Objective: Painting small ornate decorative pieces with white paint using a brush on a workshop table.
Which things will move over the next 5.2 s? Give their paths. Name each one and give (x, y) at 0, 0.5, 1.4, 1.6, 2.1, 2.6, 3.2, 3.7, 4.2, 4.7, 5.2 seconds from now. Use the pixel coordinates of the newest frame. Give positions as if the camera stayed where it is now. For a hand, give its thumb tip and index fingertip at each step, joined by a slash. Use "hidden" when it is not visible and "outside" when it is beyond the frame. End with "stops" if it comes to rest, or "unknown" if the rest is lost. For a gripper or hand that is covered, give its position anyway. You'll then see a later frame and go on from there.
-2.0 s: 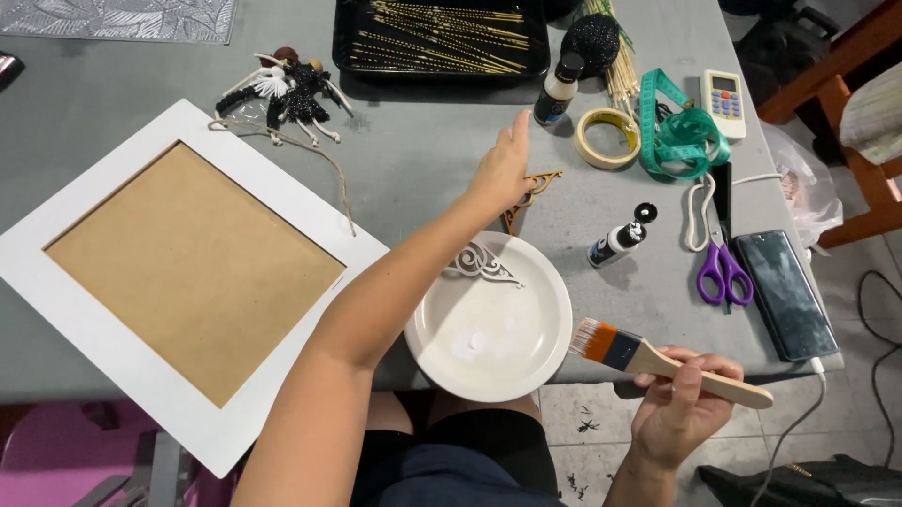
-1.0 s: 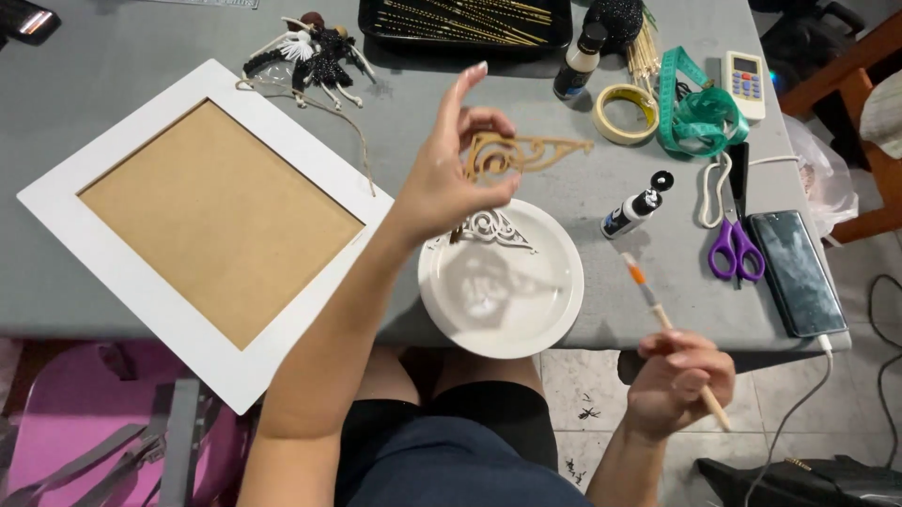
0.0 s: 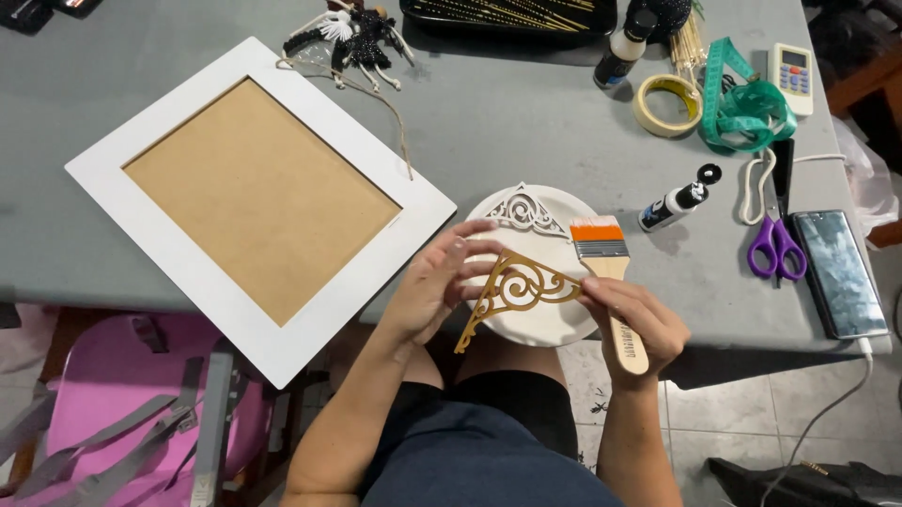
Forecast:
wooden-handled paintbrush with orange bristles: (612, 290) (609, 302) (659, 311) (635, 319) (597, 302) (594, 307) (590, 315) (603, 334) (589, 326) (590, 326) (604, 325)
ornate wooden corner piece: (514, 287) (517, 303) (469, 279) (451, 284) (442, 294) (445, 292) (455, 291) (478, 297) (481, 308) stops
left hand: (464, 241)/(491, 226) (531, 313)/(521, 287) (449, 304)/(456, 264) (462, 291)/(456, 280) (450, 296)/(441, 295) (450, 296)/(444, 291) (453, 289)/(457, 294) (482, 308)/(478, 285) (495, 310)/(497, 286) (498, 313)/(498, 288) (487, 312)/(488, 286)
right hand: (574, 289)/(584, 288) (576, 302)/(586, 301) (662, 327)/(670, 315) (670, 346)/(662, 328) (620, 306)/(619, 304) (614, 308)/(615, 307) (608, 314)/(610, 314) (634, 344)/(643, 340) (614, 335)/(627, 334) (614, 336)/(629, 335) (622, 331)/(642, 328)

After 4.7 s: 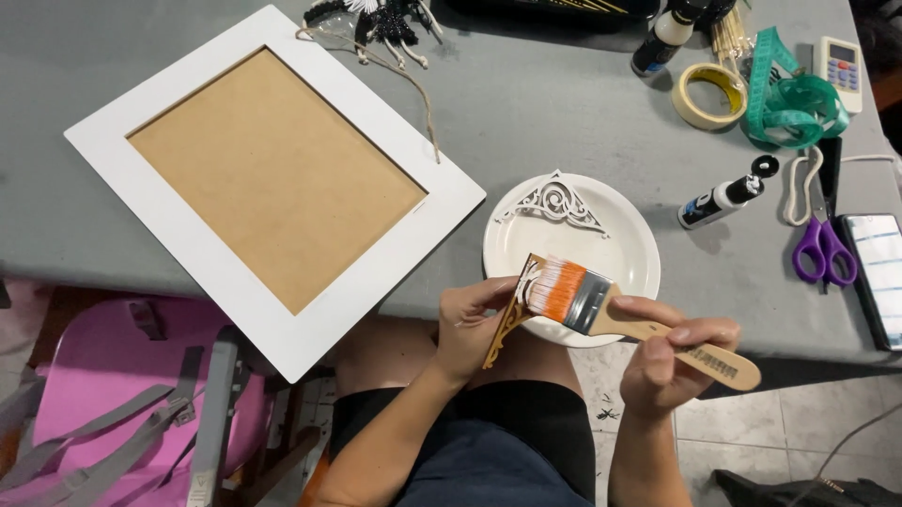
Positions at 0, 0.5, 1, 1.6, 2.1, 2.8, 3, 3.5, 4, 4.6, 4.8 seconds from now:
wooden-handled paintbrush with orange bristles: (634, 324) (652, 323) (671, 330) (691, 332) (696, 333) (629, 323) (680, 331) (693, 336) (655, 359) (633, 373) (620, 380)
ornate wooden corner piece: (519, 300) (522, 293) (522, 292) (521, 290) (522, 292) (505, 322) (529, 287) (536, 291) (543, 304) (543, 307) (549, 301)
left hand: (532, 307)/(533, 279) (521, 305)/(523, 277) (521, 309)/(519, 274) (515, 306)/(515, 275) (514, 311)/(517, 276) (527, 307)/(532, 279) (522, 302)/(524, 275) (522, 301)/(524, 278) (533, 313)/(537, 289) stops
right hand: (664, 336)/(680, 335) (673, 330)/(696, 328) (696, 338)/(719, 336) (709, 329)/(738, 328) (715, 332)/(743, 329) (646, 329)/(669, 326) (690, 323)/(713, 331) (714, 339)/(742, 343) (664, 379)/(705, 386) (632, 397)/(660, 403) (620, 400)/(647, 424)

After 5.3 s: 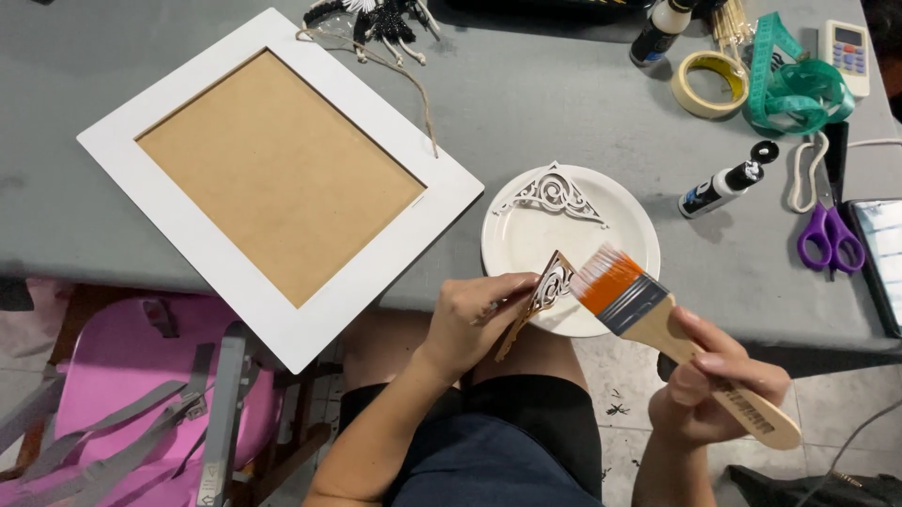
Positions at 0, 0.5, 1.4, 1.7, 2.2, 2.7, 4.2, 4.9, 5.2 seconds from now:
wooden-handled paintbrush with orange bristles: (678, 342) (664, 318) (743, 334) (748, 346) (721, 351) (728, 395) (720, 410) (659, 374) (673, 358)
ornate wooden corner piece: (547, 290) (544, 305) (572, 298) (576, 301) (581, 287) (577, 279) (583, 259) stops
left hand: (530, 300)/(534, 278) (533, 308)/(541, 285) (544, 290)/(569, 290) (553, 290)/(572, 298) (570, 281)/(577, 270) (565, 268)/(573, 256) (564, 267)/(576, 236) (572, 275)/(574, 240) (563, 274)/(569, 240)
right hand: (697, 374)/(716, 360) (679, 331)/(701, 326) (755, 359)/(791, 354) (780, 366)/(794, 360) (757, 375)/(763, 356) (744, 409)/(775, 410) (758, 419)/(771, 407) (691, 385)/(711, 379) (709, 356)/(723, 361)

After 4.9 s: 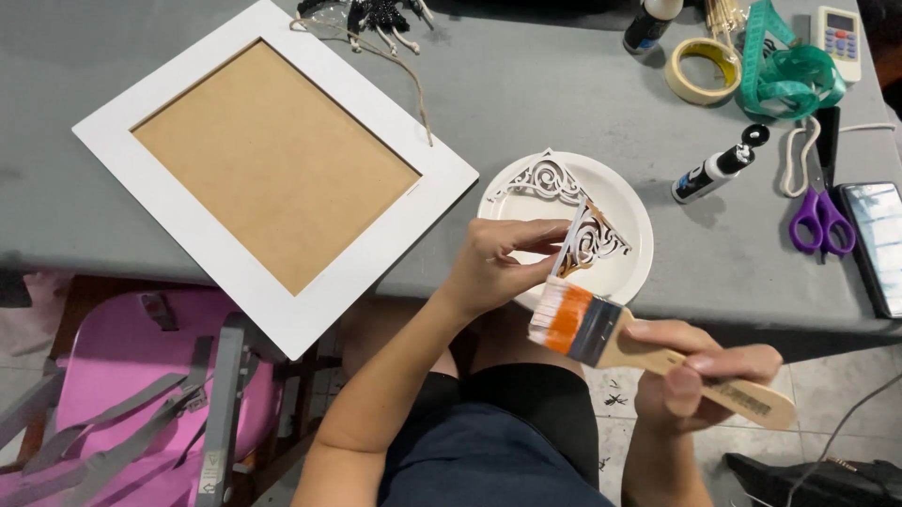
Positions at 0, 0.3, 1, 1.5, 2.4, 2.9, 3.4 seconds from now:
wooden-handled paintbrush with orange bristles: (654, 356) (668, 341) (699, 280) (708, 268) (735, 234) (717, 240) (706, 251)
ornate wooden corner piece: (582, 245) (581, 246) (554, 281) (568, 274) (567, 279) (560, 276) (554, 269)
left hand: (568, 262)/(570, 226) (560, 261)/(565, 226) (565, 274)/(572, 242) (565, 278)/(573, 251) (559, 300)/(571, 264) (554, 297)/(565, 263) (542, 290)/(552, 249)
right hand: (686, 365)/(706, 360) (703, 337)/(717, 342) (737, 280)/(753, 279) (747, 264)/(765, 262) (786, 225)/(756, 219) (766, 229)/(735, 227) (749, 237)/(722, 237)

